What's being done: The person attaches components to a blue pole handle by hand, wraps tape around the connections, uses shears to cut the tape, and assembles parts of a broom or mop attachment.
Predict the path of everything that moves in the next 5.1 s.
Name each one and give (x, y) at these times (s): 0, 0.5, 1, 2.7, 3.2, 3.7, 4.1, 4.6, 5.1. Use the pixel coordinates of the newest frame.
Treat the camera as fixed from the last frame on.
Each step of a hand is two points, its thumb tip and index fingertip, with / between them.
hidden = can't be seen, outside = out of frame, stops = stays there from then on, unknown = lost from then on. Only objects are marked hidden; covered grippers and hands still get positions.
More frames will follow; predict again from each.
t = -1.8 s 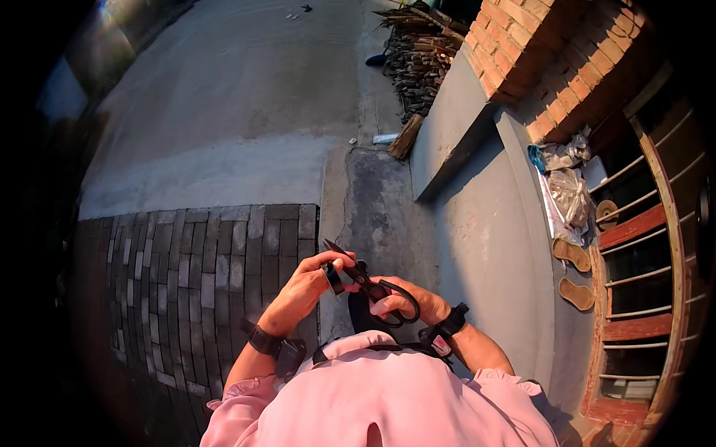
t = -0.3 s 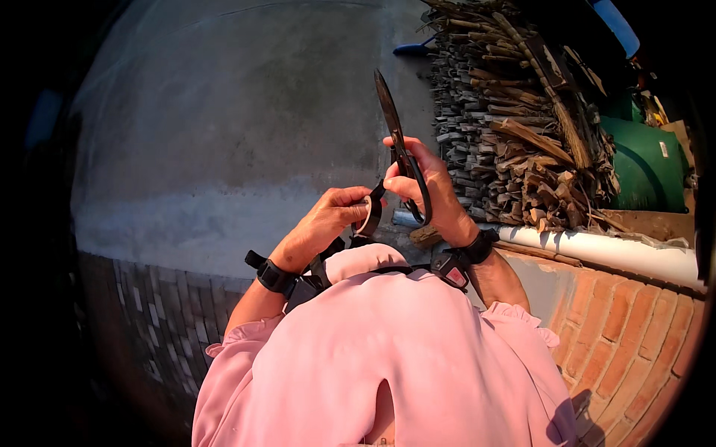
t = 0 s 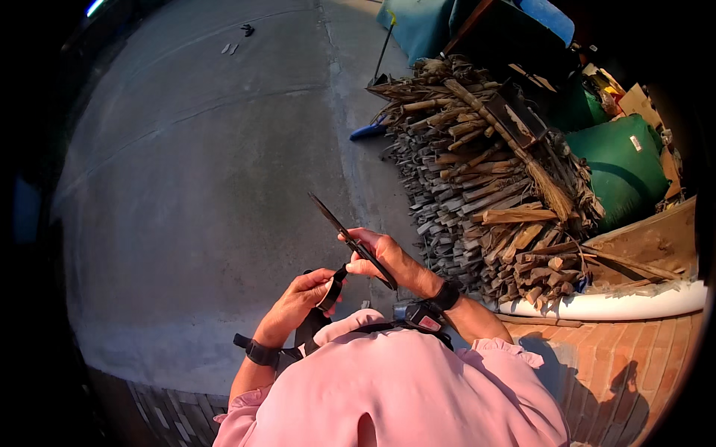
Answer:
black-handled metal shears: (358, 246) (333, 124) (283, 67) (320, 64) (335, 62) (389, 66) (405, 63) (465, 96) (452, 67)
roll of black tape: (330, 294) (243, 138) (224, 70) hidden hidden hidden outside (349, 0) (351, 5)
left hand: (331, 285)/(341, 286) (251, 127)/(248, 130) (234, 62)/(238, 67) unknown
right hand: (354, 268)/(347, 239) (320, 133)/(323, 123) (279, 72)/(281, 65) (315, 67)/(319, 73) (332, 67)/(335, 70) (377, 72)/(392, 75) (407, 68)/(420, 71) (471, 100)/(479, 109) (407, 69)/(414, 72)

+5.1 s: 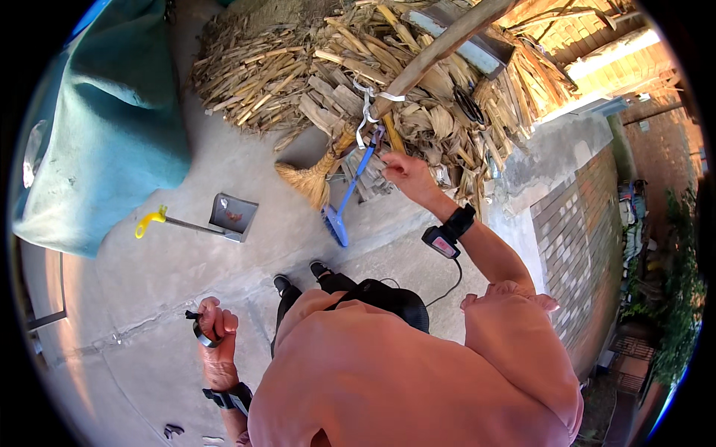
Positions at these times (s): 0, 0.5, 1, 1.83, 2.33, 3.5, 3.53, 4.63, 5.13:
roll of black tape: (206, 330) (210, 344) (209, 325) (304, 365) (356, 420) (407, 416) (408, 414) (417, 423) (409, 425)
blue plastic broom: (350, 188) (356, 189) (343, 221) (297, 322) (327, 357) (377, 359) (377, 358) (371, 354) (418, 358)
lavender handle cap with brown loop: (378, 134) (391, 131) (369, 196) (414, 377) (473, 398) (511, 396) (509, 395) (501, 416) (497, 425)
left hand: (209, 305)/(217, 304) (218, 323)/(226, 322) (224, 300)/(236, 302) (329, 366)/(342, 344) (388, 424)/(395, 405) (435, 420)/(438, 405) (437, 419)/(440, 401) (427, 409)/(455, 412) (421, 410)/(448, 412)
right hand: (381, 171)/(381, 160) (381, 139)/(385, 138) (355, 200)/(368, 197) (387, 387)/(390, 367) (427, 429)/(427, 413) (472, 446)/(471, 430) (473, 446)/(471, 429) (469, 429)/(482, 408) (486, 430)/(484, 415)

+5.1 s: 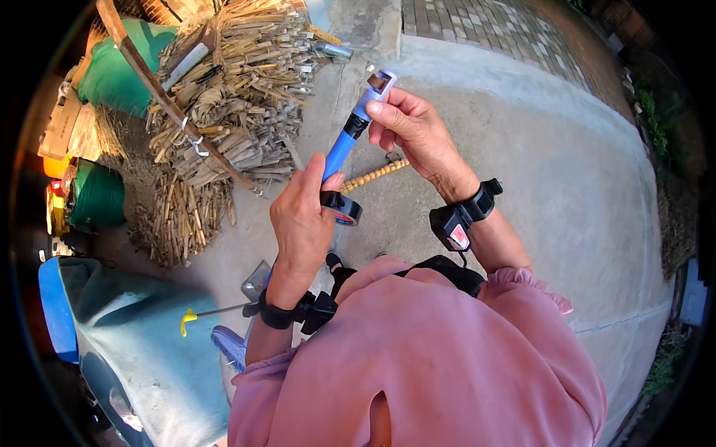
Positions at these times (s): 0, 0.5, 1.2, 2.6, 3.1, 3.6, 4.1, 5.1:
roll of black tape: (341, 208) (346, 218) (310, 220) (277, 202) (292, 201) (267, 191) (208, 218) (185, 203)
blue plastic broom: (327, 173) (337, 188) (315, 225) (308, 219) (312, 217) (280, 208) (218, 219) (192, 195)
lavender handle cap with brown loop: (376, 92) (377, 101) (373, 126) (337, 123) (329, 112) (294, 125) (242, 129) (195, 113)
left hand: (327, 186)/(322, 154) (347, 189)/(336, 169) (317, 190)/(329, 180) (284, 178)/(314, 186) (299, 173)/(328, 175) (271, 169)/(291, 170) (205, 196)/(227, 196) (182, 185)/(196, 182)
right hand: (375, 108)/(362, 110) (375, 95)/(357, 103) (358, 122)/(342, 122) (317, 135)/(309, 128) (318, 137)/(311, 125) (285, 114)/(280, 127) (243, 138)/(249, 141) (206, 112)/(194, 102)

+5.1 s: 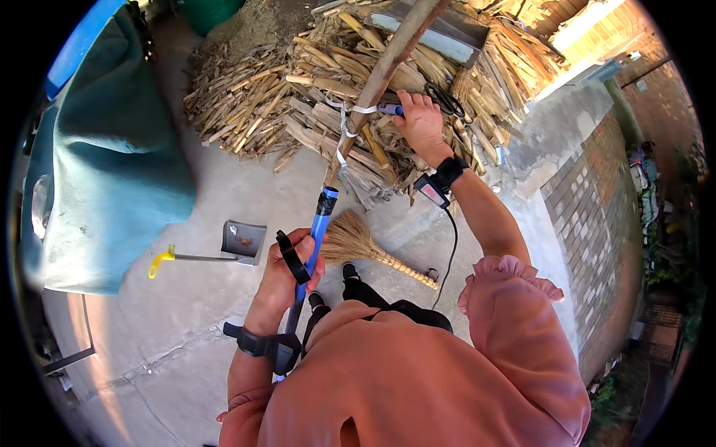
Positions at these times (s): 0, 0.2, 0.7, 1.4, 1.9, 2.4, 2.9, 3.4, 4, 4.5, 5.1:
roll of black tape: (293, 258) (306, 251) (291, 295) (370, 373) (430, 421) (452, 431) (448, 428) (449, 432) (444, 424) (439, 437) (428, 445)
blue plastic broom: (310, 263) (320, 262) (313, 314) (372, 383) (432, 428) (469, 427) (463, 424) (462, 424) (457, 417) (436, 441) outside
left hand: (310, 237)/(325, 239) (327, 232)/(342, 236) (313, 286)/(344, 291) (398, 370)/(404, 359) (459, 421)/(462, 406) (472, 422)/(482, 412) (472, 425)/(475, 413) (473, 428)/(479, 414) (468, 421)/(471, 409) (465, 437)/(468, 422) (453, 444)/(452, 436)
right hand: (397, 119)/(402, 93) (407, 128)/(413, 106) (371, 281)/(361, 239) (437, 365)/(441, 344) (495, 418)/(504, 401) (506, 429)/(511, 415) (503, 422)/(510, 407) (505, 420)/(498, 412) (499, 414)/(496, 409) (507, 426)/(512, 415) (488, 442)/(493, 435)

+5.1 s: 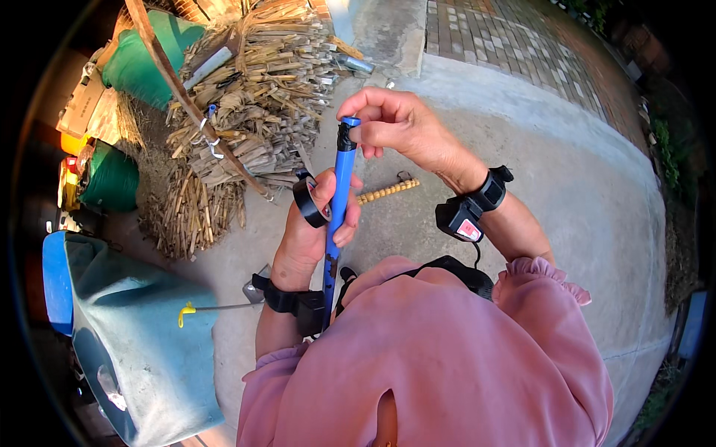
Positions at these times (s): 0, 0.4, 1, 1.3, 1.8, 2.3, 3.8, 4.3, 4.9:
roll of black tape: (310, 202) (335, 205) (346, 194) (357, 192) (342, 186) (355, 191) (300, 178) (283, 185) (242, 250)
blue plastic broom: (338, 212) (341, 210) (338, 176) (346, 171) (341, 173) (347, 169) (324, 193) (294, 194) (239, 236)
left hand: (324, 174)/(355, 184) (344, 176)/(356, 181) (351, 163)/(347, 157) (362, 163)/(355, 161) (351, 159)/(352, 161) (361, 162)/(356, 159) (312, 150)/(338, 156) (292, 170)/(318, 172) (233, 238)/(240, 232)
right hand: (356, 135)/(340, 123) (353, 134)/(341, 123) (364, 123)/(364, 117) (375, 121)/(376, 117) (393, 102)/(391, 102) (374, 120)/(372, 119) (339, 112)/(327, 117) (291, 144)/(291, 145) (234, 119)/(239, 122)

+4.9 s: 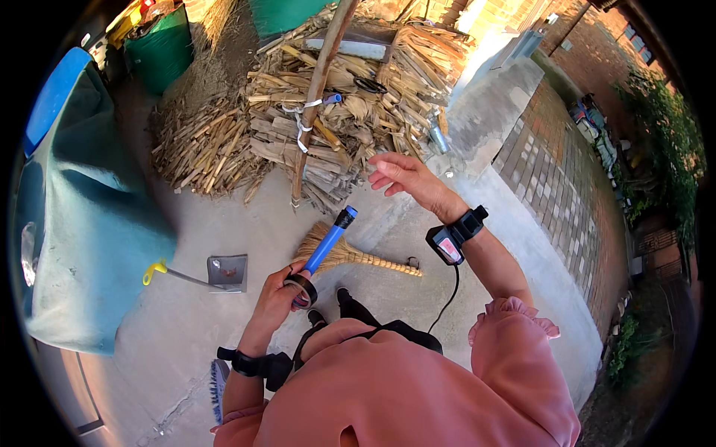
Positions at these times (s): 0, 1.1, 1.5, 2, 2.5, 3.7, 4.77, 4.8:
black-handled metal shears: (368, 85) (402, 103) (326, 198) (332, 242) (377, 213) (399, 259) (371, 246) (369, 242)
roll of black tape: (300, 292) (247, 252) (263, 311) (300, 345) (310, 342) (336, 330) (327, 323) (326, 321)
blue plastic broom: (304, 274) (228, 246) (243, 303) (269, 347) (296, 305) (318, 284) (307, 279) (307, 277)
left hand: (300, 275)/(305, 268) (241, 246)/(234, 215) (257, 303)/(258, 271) (284, 336)/(280, 313) (308, 323)/(303, 318) (335, 307)/(325, 304) (328, 298)/(315, 292) (327, 296)/(315, 291)
right hand: (384, 155)/(376, 155) (402, 122)/(395, 108) (318, 222)/(307, 201) (328, 273)/(304, 242) (384, 237)/(348, 224) (427, 267)/(379, 274) (391, 254)/(361, 259) (389, 252)/(360, 257)

